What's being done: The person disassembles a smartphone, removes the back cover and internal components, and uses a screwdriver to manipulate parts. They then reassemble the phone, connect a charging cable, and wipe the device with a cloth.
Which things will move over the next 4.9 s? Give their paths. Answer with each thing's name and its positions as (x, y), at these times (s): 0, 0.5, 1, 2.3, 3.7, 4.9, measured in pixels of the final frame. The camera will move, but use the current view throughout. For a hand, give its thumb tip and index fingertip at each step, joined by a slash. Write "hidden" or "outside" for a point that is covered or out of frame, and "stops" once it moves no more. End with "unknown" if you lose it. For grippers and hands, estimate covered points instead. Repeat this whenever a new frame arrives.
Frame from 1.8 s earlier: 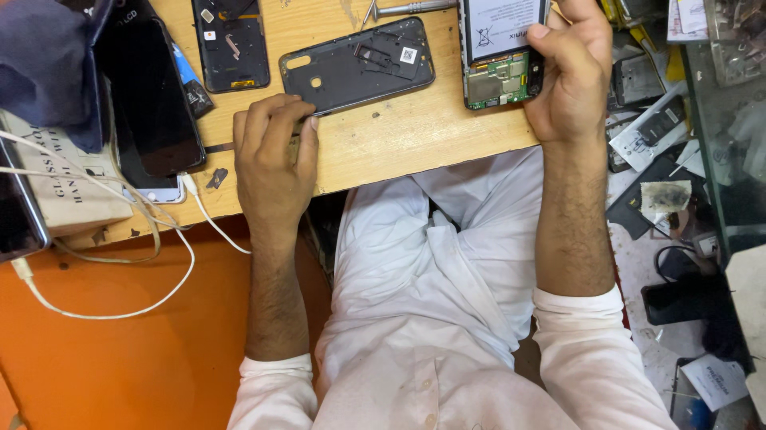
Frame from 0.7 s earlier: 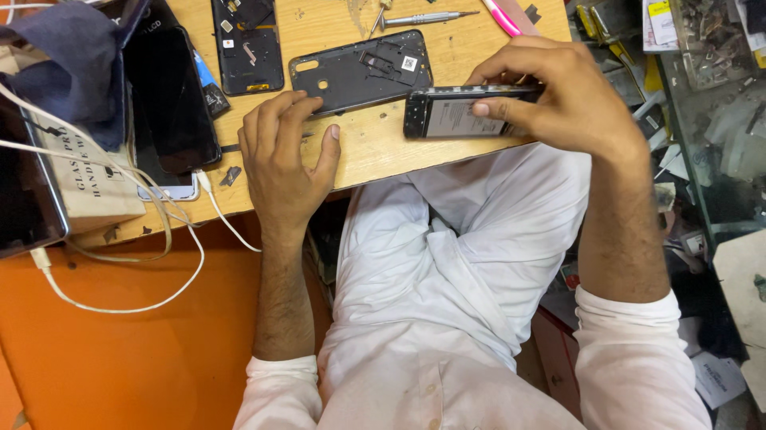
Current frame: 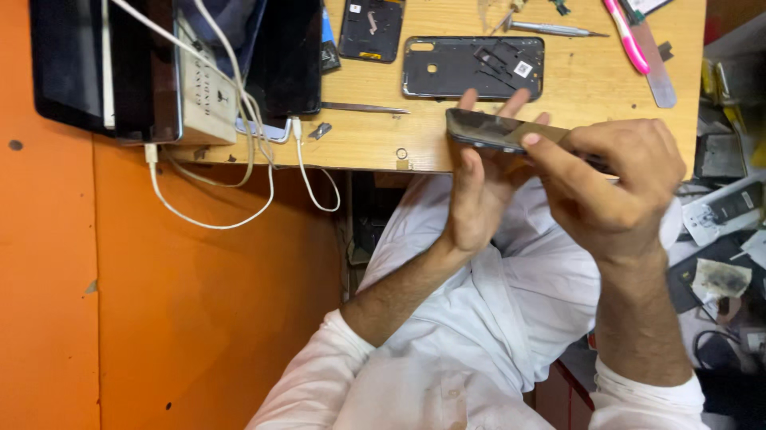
Infinix smartphone with exposed battery: (527, 139) (405, 176) (371, 181) (553, 195) (542, 212) (519, 218)
blue-grey cleaning cloth: (227, 26) (227, 26) (348, 50) (508, 231) (627, 154) (565, 151)
left hand: (456, 155)/(472, 92) (332, 164)/(417, 112) (301, 167)/(390, 119) (500, 170)/(587, 140) (500, 208)/(563, 181) (493, 162)/(557, 143)
right hand: (534, 150)/(524, 142) (400, 41)/(395, 24) outside (449, 320)/(480, 241) (490, 289)/(557, 213) (536, 218)/(546, 181)

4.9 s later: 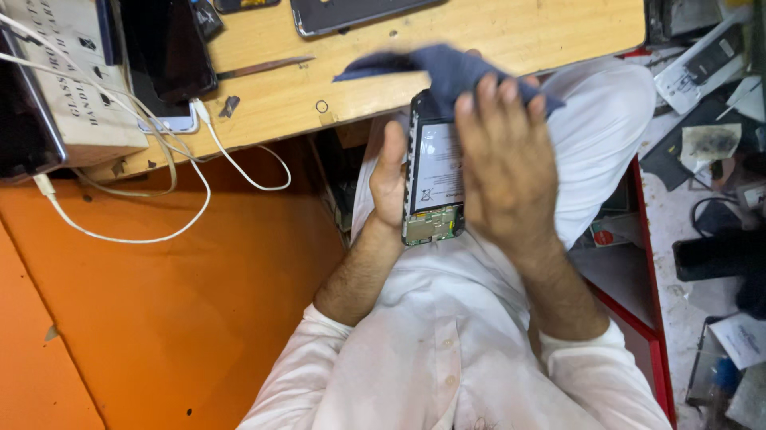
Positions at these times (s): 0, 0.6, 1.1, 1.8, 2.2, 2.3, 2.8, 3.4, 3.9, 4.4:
Infinix smartphone with exposed battery: (438, 165) (410, 135) (432, 117) (429, 115) (458, 147) (467, 157) (435, 147) (430, 124) (464, 142) (520, 177)
blue-grey cleaning cloth: (461, 78) (635, 140) (550, 169) (437, 206) (490, 173) (505, 141) (430, 108) (516, 195) (479, 247) (605, 177)
left hand: (387, 112)/(460, 70) (345, 85)/(425, 27) (362, 79)/(463, 18) (360, 96)/(424, 32) (397, 130)/(466, 41) (409, 136)/(478, 55) (388, 118)/(461, 53) (362, 81)/(448, 19) (392, 143)/(462, 48) (434, 130)/(529, 147)
right hand: (456, 160)/(450, 117) (638, 142)/(639, 117) (487, 213)/(500, 208) (428, 232)/(434, 230) (478, 190)/(490, 178) (462, 189)/(472, 168) (402, 230)/(434, 101) (571, 199)/(567, 186) (523, 202)/(514, 166) (575, 145)/(564, 149)

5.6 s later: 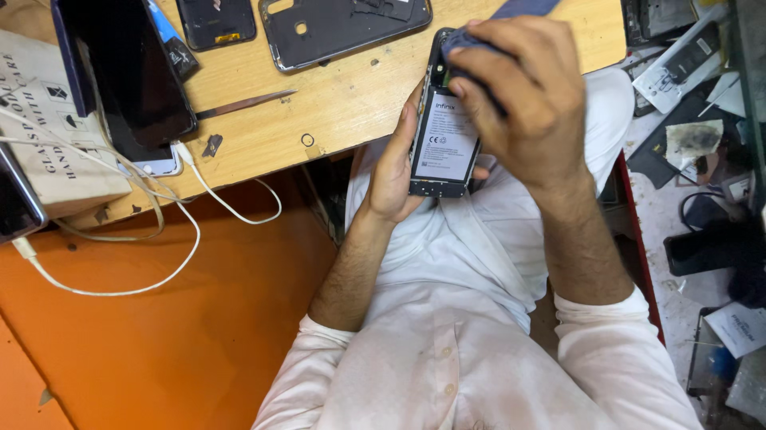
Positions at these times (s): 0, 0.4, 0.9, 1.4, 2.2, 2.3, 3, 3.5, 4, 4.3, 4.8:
Infinix smartphone with exposed battery: (449, 115) (448, 114) (452, 117) (448, 108) (448, 98) (448, 104) (450, 127) (429, 121) (424, 121) (423, 126) (424, 118)
blue-grey cleaning cloth: (491, 50) (517, 38) (568, 15) (518, 92) (471, 200) (476, 203) (477, 194) (453, 208) (470, 192) (480, 198) (444, 207)
left hand: (399, 103)/(446, 71) (401, 104)/(445, 67) (400, 107)/(442, 71) (394, 105)/(439, 85) (395, 101)/(464, 72) (395, 103)/(462, 74) (398, 148)/(457, 106) (383, 149)/(439, 102) (363, 135)/(443, 90) (368, 141)/(453, 94) (367, 138)/(454, 87)
right hand: (469, 79)/(475, 57) (496, 78)/(467, 60) (546, 27)/(528, 8) (492, 138)/(495, 117) (453, 209)/(448, 205) (450, 211)/(444, 208) (447, 209)/(445, 193) (436, 224)/(432, 212) (448, 209)/(437, 200) (453, 210)/(437, 202) (440, 217)/(422, 209)

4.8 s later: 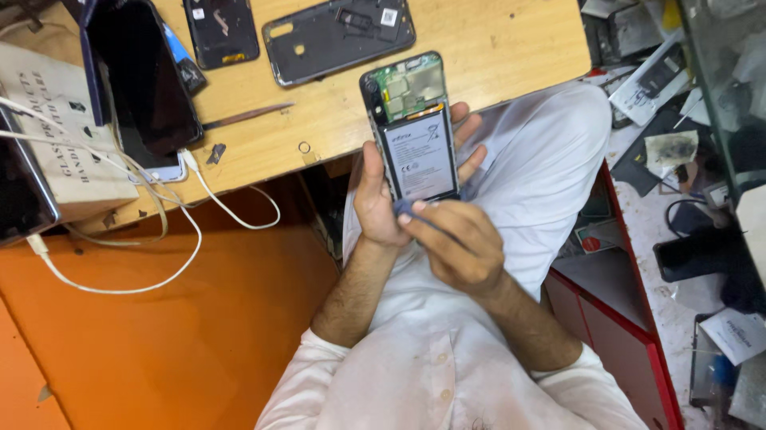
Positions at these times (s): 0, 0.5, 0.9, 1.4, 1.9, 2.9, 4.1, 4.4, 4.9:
Infinix smartphone with exposed battery: (412, 131) (402, 135) (443, 148) (429, 136) (445, 177) (397, 120) (345, 145) (373, 160) (381, 150)
blue-grey cleaning cloth: (431, 210) (449, 208) (504, 146) (423, 221) (436, 117) (467, 192) (430, 176) outside outside
left hand: (360, 148)/(439, 105) (350, 140)/(426, 98) (385, 145)/(453, 125) (363, 157)/(436, 112) (397, 177)/(454, 144) (348, 127)/(408, 82) (296, 151)/(347, 99) (316, 153)/(377, 115) (347, 188)/(356, 119)
right hand: (428, 221)/(409, 211) (448, 210)/(435, 205) (482, 143)/(479, 129) (421, 227)/(406, 218) (457, 125)/(434, 116) (470, 180)/(472, 167) (434, 192)/(424, 197) outside (399, 162)/(394, 115)

